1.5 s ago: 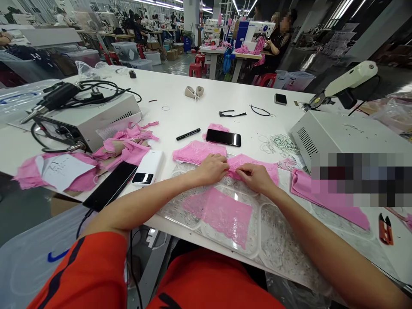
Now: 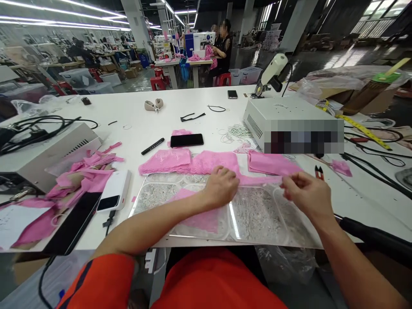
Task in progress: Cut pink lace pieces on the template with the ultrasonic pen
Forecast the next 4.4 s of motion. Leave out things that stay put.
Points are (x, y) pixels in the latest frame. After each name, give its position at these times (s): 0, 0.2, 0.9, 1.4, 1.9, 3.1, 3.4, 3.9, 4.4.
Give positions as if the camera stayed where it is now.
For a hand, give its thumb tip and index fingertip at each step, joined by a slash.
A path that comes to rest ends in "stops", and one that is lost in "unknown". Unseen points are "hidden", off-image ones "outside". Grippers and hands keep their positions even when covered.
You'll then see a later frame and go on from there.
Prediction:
pink lace piece: (254, 180) (258, 201) (259, 203) (259, 203) (259, 203) hidden hidden hidden hidden
plain pink fabric piece: hidden hidden (280, 162) (273, 160) (268, 159) (281, 206) (286, 208) stops
left hand: (236, 183)/(235, 185) (238, 209)/(237, 212) (252, 164)/(254, 164) (252, 159)/(252, 163) (255, 157)/(253, 161) (271, 209)/(271, 214) (274, 208)/(275, 213) stops
right hand: (283, 179)/(284, 185) (291, 212)/(299, 222) (294, 181)/(292, 184) (282, 172)/(280, 170) (277, 168)/(274, 167) (302, 211)/(302, 217) (305, 210)/(303, 216) stops

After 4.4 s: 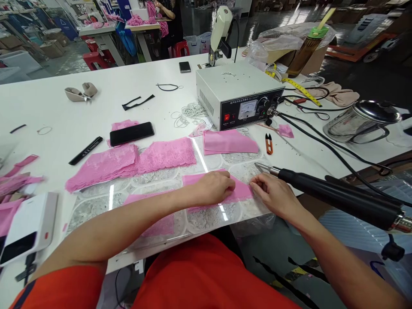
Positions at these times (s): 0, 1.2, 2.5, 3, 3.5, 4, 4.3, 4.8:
plain pink fabric piece: (236, 189) (235, 187) (182, 189) (133, 225) (136, 224) (130, 225) stops
left hand: (229, 189)/(230, 194) (242, 200)/(233, 189) (173, 172)/(175, 181) (108, 234)/(118, 231) (124, 234)/(122, 233) (109, 230)/(111, 236) (101, 234)/(105, 240) (97, 235)/(100, 243)
right hand: (251, 183)/(252, 188) (245, 181)/(251, 190) (196, 195)/(199, 192) (163, 226)/(153, 231) (165, 227)/(157, 229) (168, 224)/(157, 224) (170, 223)/(159, 225) (170, 225)/(158, 229)

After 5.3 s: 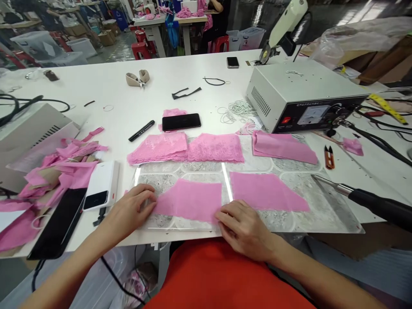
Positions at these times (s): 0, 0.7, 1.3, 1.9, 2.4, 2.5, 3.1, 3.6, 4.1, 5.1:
plain pink fabric piece: (193, 200) (201, 205) stops
black ultrasonic pen: (383, 207) (383, 207) (383, 207) (383, 207) (383, 207) (383, 207) (383, 207) outside outside outside
left hand: (156, 200)/(155, 205) (238, 203)/(251, 189) (233, 202)/(249, 193) (259, 206)/(273, 196) (267, 206)/(282, 199) (271, 206)/(285, 200) (274, 205)/(287, 202) stops
right hand: (225, 217)/(217, 218) (323, 209)/(310, 200) (321, 210)/(308, 202) (322, 210)/(308, 202) (328, 213)/(320, 208) (331, 214)/(324, 209) (327, 215)/(316, 205) (390, 205)/outside outside outside

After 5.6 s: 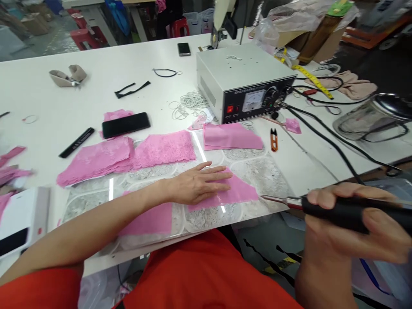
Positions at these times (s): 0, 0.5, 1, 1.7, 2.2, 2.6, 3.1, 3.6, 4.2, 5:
black ultrasonic pen: (364, 216) (274, 215) (243, 220) (233, 221) (233, 223) (231, 222) (219, 232) (189, 265) (177, 271) (179, 264)
left hand: (215, 193)/(229, 190) (189, 202)/(203, 197) (194, 204)/(204, 195) (200, 204)/(207, 192) (199, 203)/(207, 192) (199, 204)/(207, 192) (161, 223)/(175, 218) (145, 236)/(162, 222) (142, 236)/(158, 223) (143, 239)/(159, 224)
right hand: (366, 219)/(361, 200) (282, 215)/(281, 199) (236, 221)/(233, 202) (227, 221)/(224, 202) (224, 220)/(222, 202) (219, 219)/(221, 206) (222, 231)/(223, 213) (189, 264)/(190, 237) (176, 269)/(177, 245) (178, 260)/(181, 239)

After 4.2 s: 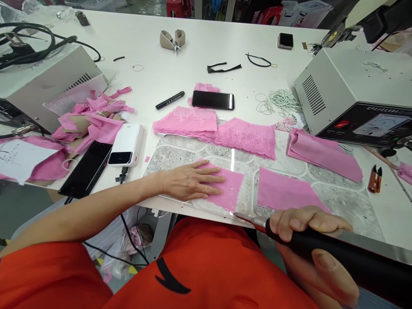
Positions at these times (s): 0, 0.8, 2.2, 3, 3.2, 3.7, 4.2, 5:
black ultrasonic pen: (344, 256) (340, 250) hidden hidden (251, 217) (228, 206) (222, 205) (212, 197)
left hand: (207, 198)/(221, 195) (208, 201)/(221, 196) (192, 185)/(200, 180) (195, 179)/(200, 175) (198, 178)/(201, 174) (199, 179)/(205, 173) stops

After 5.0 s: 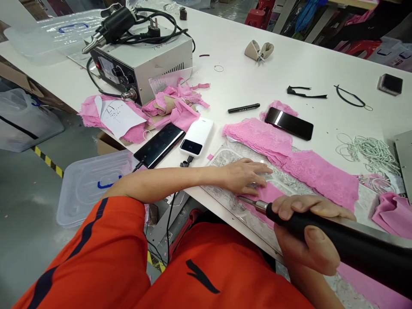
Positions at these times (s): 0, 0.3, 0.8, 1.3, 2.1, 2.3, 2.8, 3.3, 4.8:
black ultrasonic pen: (341, 240) (344, 242) (366, 238) (363, 235) outside outside outside outside outside
left hand: (257, 194)/(263, 189) (259, 192)/(263, 187) (230, 190)/(238, 193) (230, 191)/(237, 193) (251, 200)/(259, 199) (249, 201)/(260, 199) (251, 202)/(261, 199) (250, 201)/(261, 198) (273, 230)/(285, 219)
right hand: (305, 224)/(317, 213) (304, 226)/(316, 220) (314, 211)/(326, 205) (308, 206)/(319, 205) (391, 193)/(398, 185) (372, 190)/(381, 181) (370, 190)/(374, 182) (371, 185)/(379, 182) outside

